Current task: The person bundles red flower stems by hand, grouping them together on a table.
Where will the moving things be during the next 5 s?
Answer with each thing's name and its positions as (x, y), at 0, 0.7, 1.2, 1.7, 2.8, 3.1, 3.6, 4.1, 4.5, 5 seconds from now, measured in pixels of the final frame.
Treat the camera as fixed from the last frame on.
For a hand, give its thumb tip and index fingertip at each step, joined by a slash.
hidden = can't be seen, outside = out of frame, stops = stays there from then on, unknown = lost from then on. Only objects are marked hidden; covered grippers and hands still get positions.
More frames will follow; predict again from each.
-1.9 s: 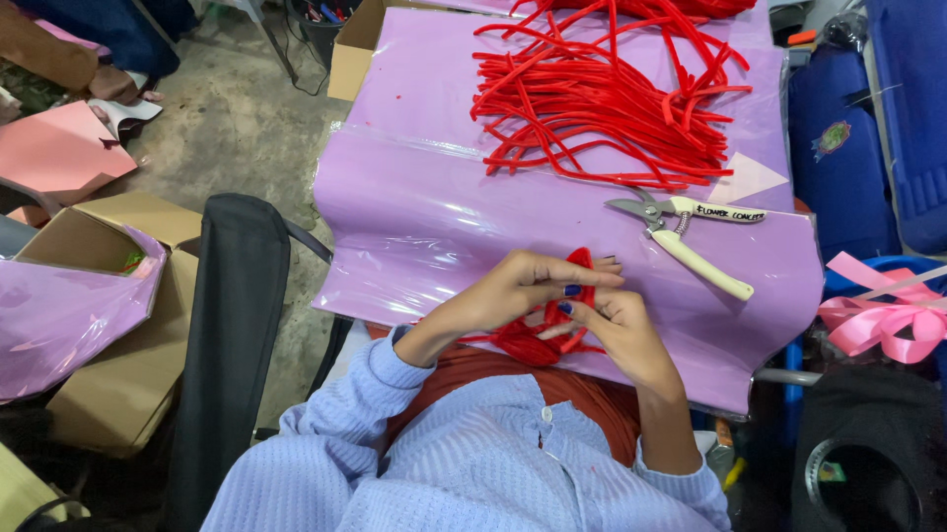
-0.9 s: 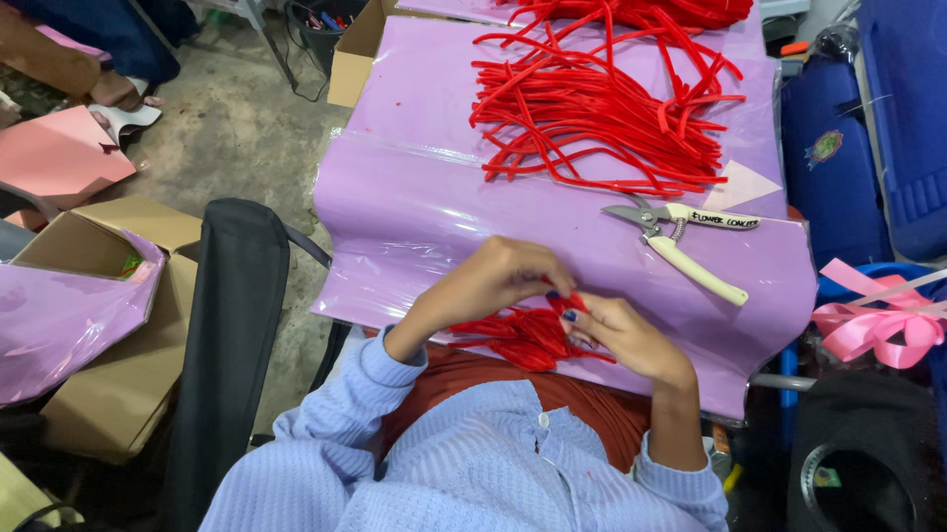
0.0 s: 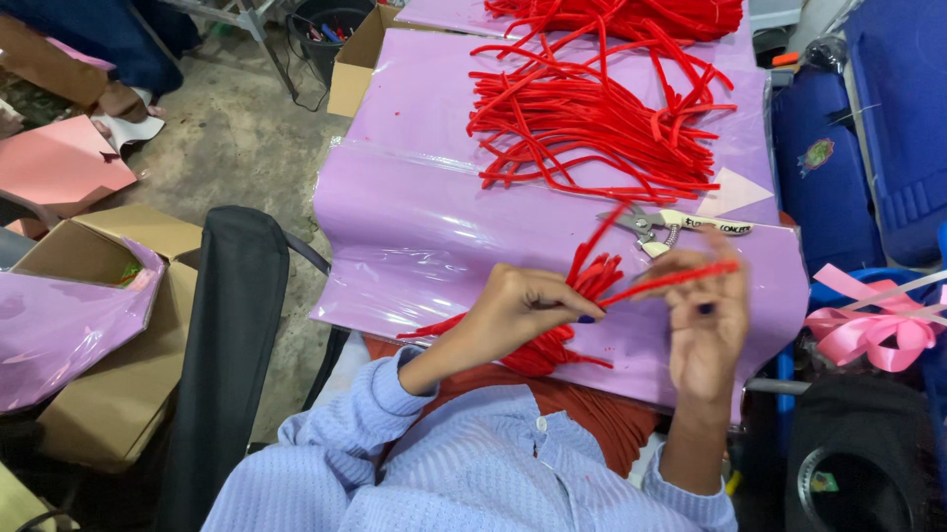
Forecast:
red pipe-cleaner stem bundle: (593, 285) (612, 303) (609, 303) (613, 303) (613, 304) (606, 305) (611, 312) (611, 316) (608, 320) (608, 304)
left hand: (584, 318)/(600, 315) (595, 345)/(615, 344) (601, 343)/(616, 336) (593, 339)/(609, 336) (599, 331)/(618, 330) (594, 337)/(611, 335) (593, 340)/(611, 344) (593, 350)/(612, 355) (590, 354)/(604, 372) (582, 325)/(587, 342)
right hand: (694, 290)/(713, 232) (625, 307)/(638, 303) (632, 316)/(647, 311) (635, 311)/(649, 301) (642, 299)/(645, 292) (629, 301)/(632, 290) (612, 312)/(622, 280) (614, 305)/(610, 287) (623, 297)/(631, 289) (619, 296)/(629, 277)

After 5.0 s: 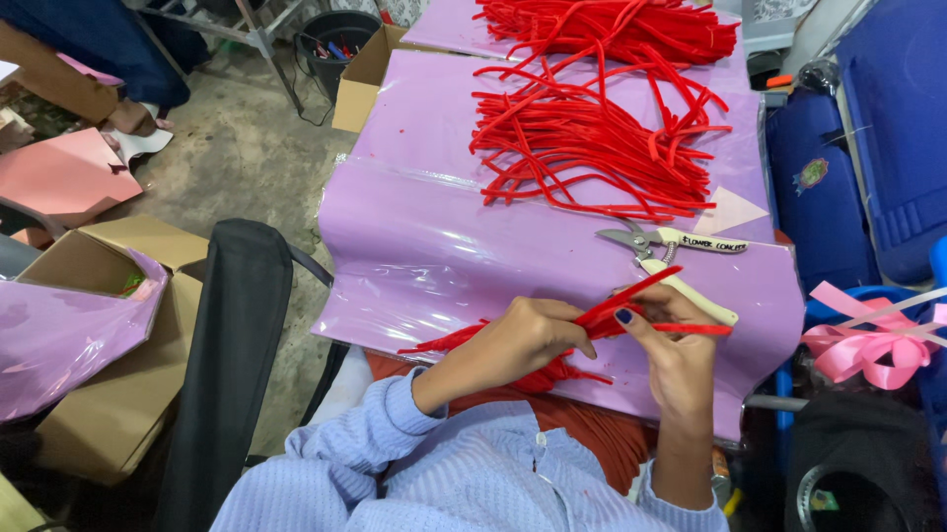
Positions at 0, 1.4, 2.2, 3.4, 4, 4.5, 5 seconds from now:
red pipe-cleaner stem bundle: (607, 319) (609, 335) (610, 337) (594, 326) (595, 333) (594, 334) (596, 327)
left hand: (582, 340)/(586, 357) (598, 362)/(616, 366) (599, 379)/(623, 378) (577, 353)/(601, 363) (577, 358)/(601, 370) stops
right hand: (618, 312)/(627, 293) (602, 313)/(590, 301) (612, 308)/(606, 314) (606, 331)/(610, 308) (596, 329)/(601, 318) (597, 322)/(598, 315) (595, 333)/(602, 317)

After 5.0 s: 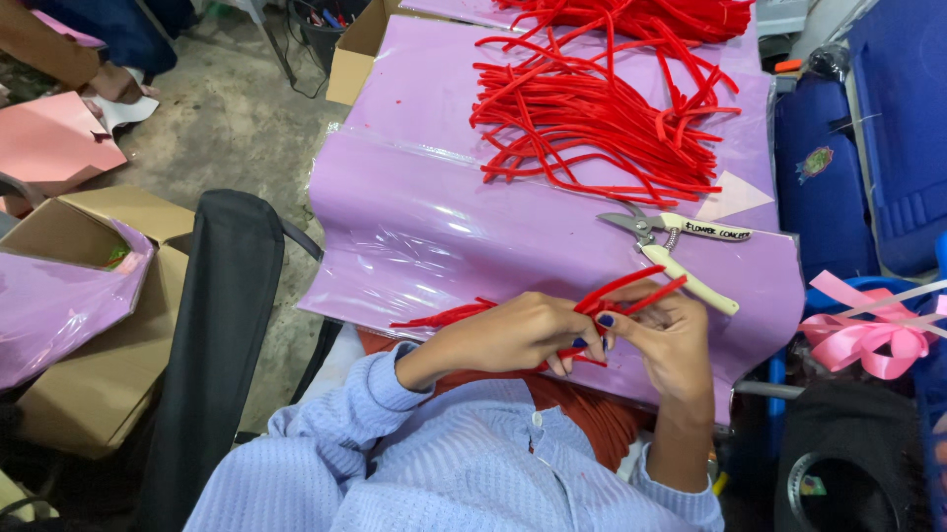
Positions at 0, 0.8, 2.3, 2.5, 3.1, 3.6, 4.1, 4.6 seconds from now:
red pipe-cleaner stem bundle: (596, 310) (593, 317) (588, 295) (587, 294) (586, 311) (581, 330) (587, 349) (604, 361)
left hand: (578, 341)/(598, 360) (560, 356)/(573, 370) (566, 311)/(576, 334) (569, 308)/(579, 327) (576, 326)/(570, 339) (568, 345)/(560, 354) (558, 358)/(545, 368) (579, 374)/(579, 392)
right hand: (595, 317)/(602, 301) (590, 321)/(592, 316) (611, 303)/(615, 290) (609, 312)/(613, 301) (605, 321)/(603, 329) (590, 326)/(585, 333) (584, 340)/(581, 350) (600, 352)/(601, 345)

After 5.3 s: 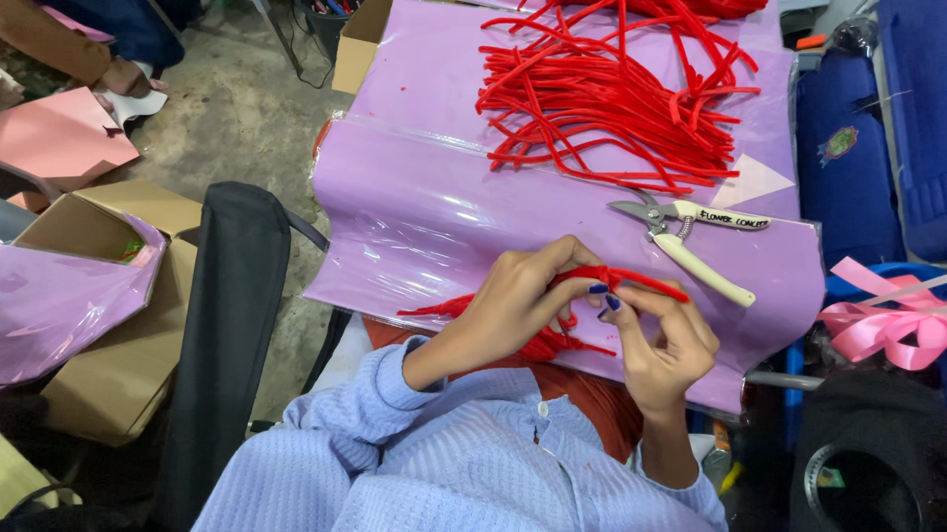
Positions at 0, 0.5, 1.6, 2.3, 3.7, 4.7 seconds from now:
red pipe-cleaner stem bundle: (595, 276) (593, 280) (599, 333) (594, 299) (591, 299) hidden
left hand: (598, 289)/(603, 274) (582, 283)/(584, 279) (598, 337)/(590, 341) (607, 301)/(618, 298) (575, 305)/(596, 292) (589, 303)/(579, 304)
right hand: (614, 301)/(623, 294) (621, 293)/(609, 293) (626, 326)/(625, 336) (629, 313)/(636, 317) (610, 295)/(618, 297) (588, 306)/(582, 316)

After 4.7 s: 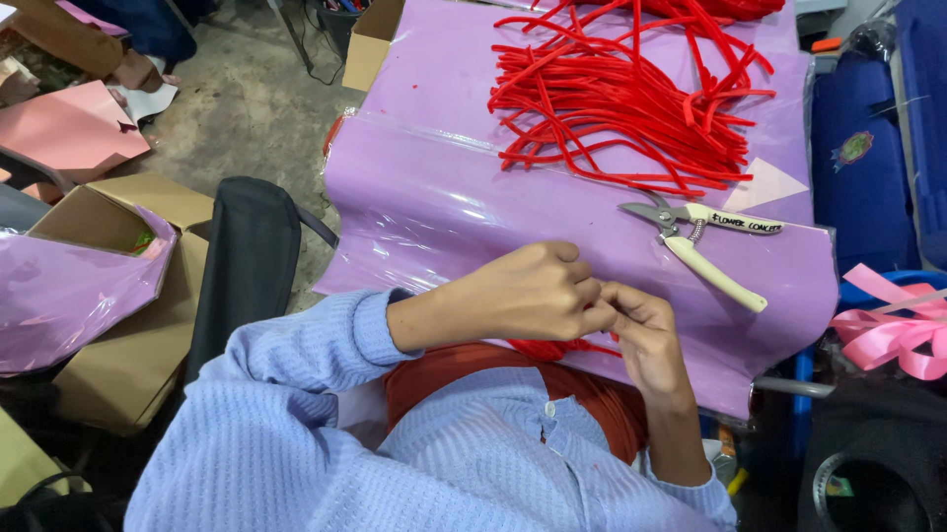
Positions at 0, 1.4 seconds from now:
left hand: (601, 303)/(591, 304) (591, 278)/(599, 246)
right hand: (599, 307)/(592, 316) (579, 312)/(553, 294)

